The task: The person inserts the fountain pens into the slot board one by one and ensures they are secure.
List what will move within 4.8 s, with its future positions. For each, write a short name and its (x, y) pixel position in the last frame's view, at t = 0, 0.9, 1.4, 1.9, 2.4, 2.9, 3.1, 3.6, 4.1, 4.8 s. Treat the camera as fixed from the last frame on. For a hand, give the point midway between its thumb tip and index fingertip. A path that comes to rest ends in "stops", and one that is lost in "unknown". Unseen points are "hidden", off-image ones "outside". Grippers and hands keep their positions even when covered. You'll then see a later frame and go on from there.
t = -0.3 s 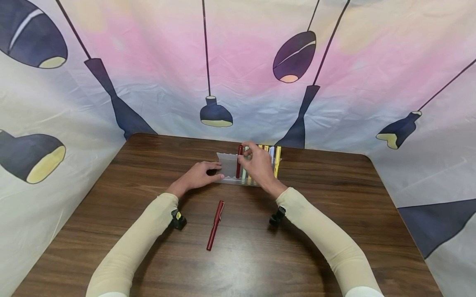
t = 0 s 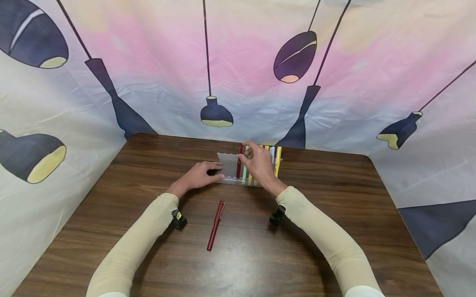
right hand: (234, 149) (238, 161) (235, 183) (226, 199) (216, 204) (212, 205) stops

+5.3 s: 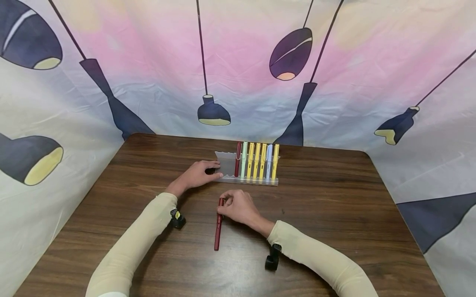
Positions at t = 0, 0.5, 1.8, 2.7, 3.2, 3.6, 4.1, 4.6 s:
dark red fountain pen: (219, 224) (225, 220) (241, 194) (240, 183) (239, 177) (237, 169) (235, 157) (233, 157)
right hand: (212, 205) (219, 200) (233, 172) (230, 164) (229, 158) (227, 148) (226, 142) (224, 142)

